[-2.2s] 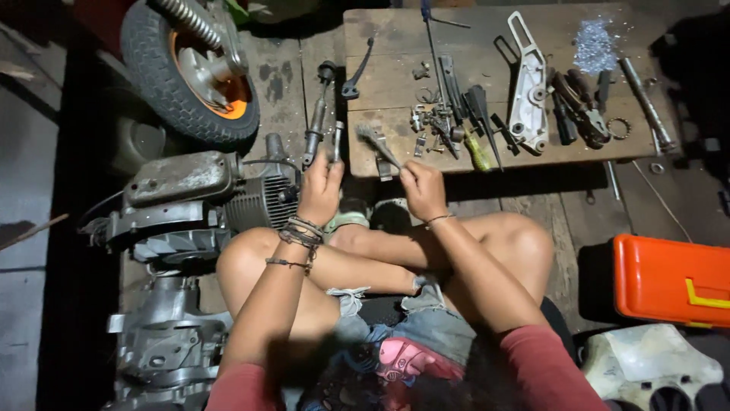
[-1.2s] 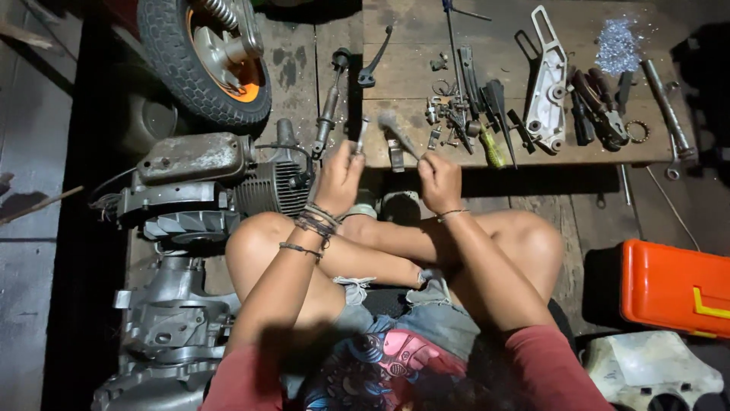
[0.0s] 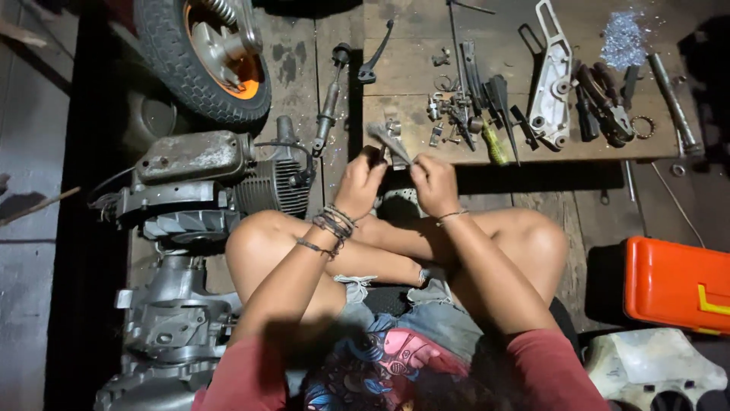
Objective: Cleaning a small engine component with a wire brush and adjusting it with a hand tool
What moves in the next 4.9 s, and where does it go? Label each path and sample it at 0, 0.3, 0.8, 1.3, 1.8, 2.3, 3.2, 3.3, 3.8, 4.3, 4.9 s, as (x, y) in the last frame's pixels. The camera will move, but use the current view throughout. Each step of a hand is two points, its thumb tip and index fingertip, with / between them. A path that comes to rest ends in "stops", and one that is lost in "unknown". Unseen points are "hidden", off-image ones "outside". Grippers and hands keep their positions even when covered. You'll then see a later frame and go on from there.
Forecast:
small metal bolt-like shaft: (380, 155) (348, 127) (344, 123) (353, 130) (357, 131) (346, 124) (371, 153) (374, 148) (370, 155) (363, 150) (325, 132)
left hand: (375, 166)/(377, 164) (346, 148)/(353, 145) (338, 143)/(347, 146) (352, 153)/(353, 155) (351, 152)/(359, 149) (342, 147)/(349, 150) (368, 159)/(372, 164) (365, 160)/(374, 159) (361, 159)/(369, 150) (355, 156)/(364, 148) (319, 143)/(329, 138)

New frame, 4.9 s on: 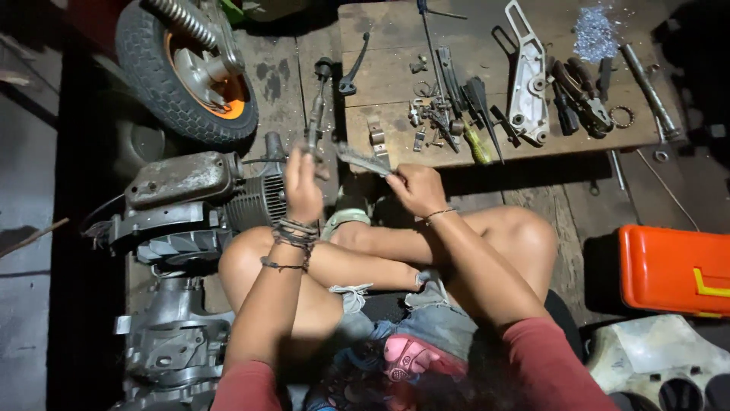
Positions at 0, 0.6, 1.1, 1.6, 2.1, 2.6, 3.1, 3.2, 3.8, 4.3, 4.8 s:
wire brush with red handle: (374, 167) (374, 163) (379, 156) (373, 161) (374, 157) (377, 153) (374, 156) (382, 151) stops
small metal bolt-like shaft: (310, 146) (312, 142) (335, 145) (335, 143) (336, 146) (341, 146) (332, 141) (322, 142) (339, 147) (333, 144) (330, 142)
left hand: (305, 157)/(314, 151) (309, 156)/(325, 154) (326, 168)/(324, 156) (323, 166)/(327, 157) (341, 164)/(338, 155) (334, 162)/(344, 167) (327, 161)/(342, 156) (312, 168)/(311, 153) (326, 161)/(336, 173) (329, 164)/(334, 154) (324, 159)/(333, 160)
right hand: (388, 176)/(402, 183) (393, 176)/(403, 185) (398, 172)/(405, 180) (392, 175)/(399, 182) (394, 172)/(403, 184) (400, 169)/(404, 179) (394, 174)/(400, 180) (402, 166)/(404, 178) stops

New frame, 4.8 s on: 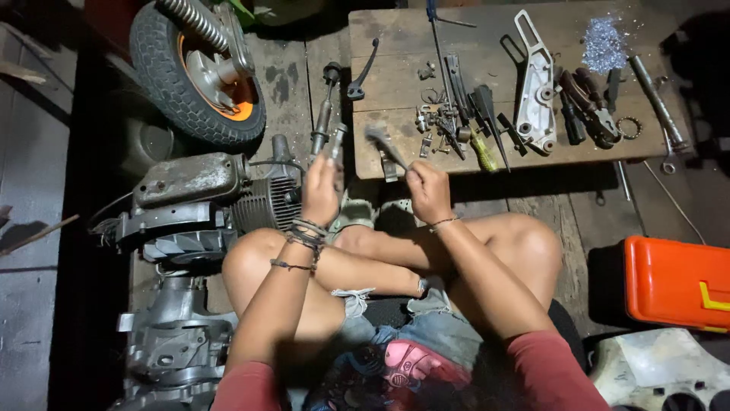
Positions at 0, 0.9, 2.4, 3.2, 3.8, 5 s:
wire brush with red handle: (392, 154) (383, 161) (380, 157) (380, 164) (382, 163) (384, 157)
small metal bolt-like shaft: (336, 145) (345, 151) (329, 147) (359, 174) (357, 168) (325, 146)
left hand: (330, 162)/(339, 163) (343, 169)/(337, 157) (320, 162)/(332, 161) (364, 183)/(364, 187) (349, 173)/(359, 176) (323, 162)/(331, 164)

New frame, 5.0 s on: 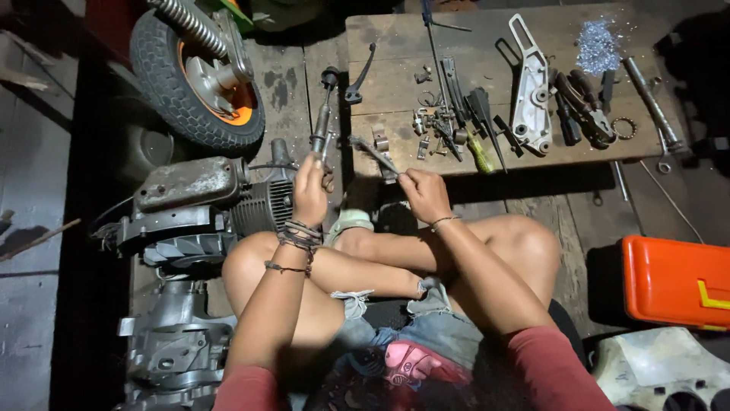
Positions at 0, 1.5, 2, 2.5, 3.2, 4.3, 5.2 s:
wire brush with red handle: (382, 160) (380, 167) (377, 167) (376, 166) (375, 167) (376, 161) (436, 136)
small metal bolt-like shaft: (324, 150) (347, 170) (349, 171) (351, 172) (351, 173) (350, 166) (386, 183)
left hand: (321, 165)/(330, 168) (346, 175)/(353, 176) (346, 177)/(350, 167) (358, 182)/(357, 177) (354, 181)/(366, 181) (347, 177)/(353, 183) (373, 185)/(379, 172)
right hand: (401, 176)/(408, 188) (397, 181)/(404, 190) (394, 182)/(401, 192) (394, 181)/(402, 187) (391, 180)/(403, 189) (397, 176)/(408, 186) (403, 170)/(416, 174)

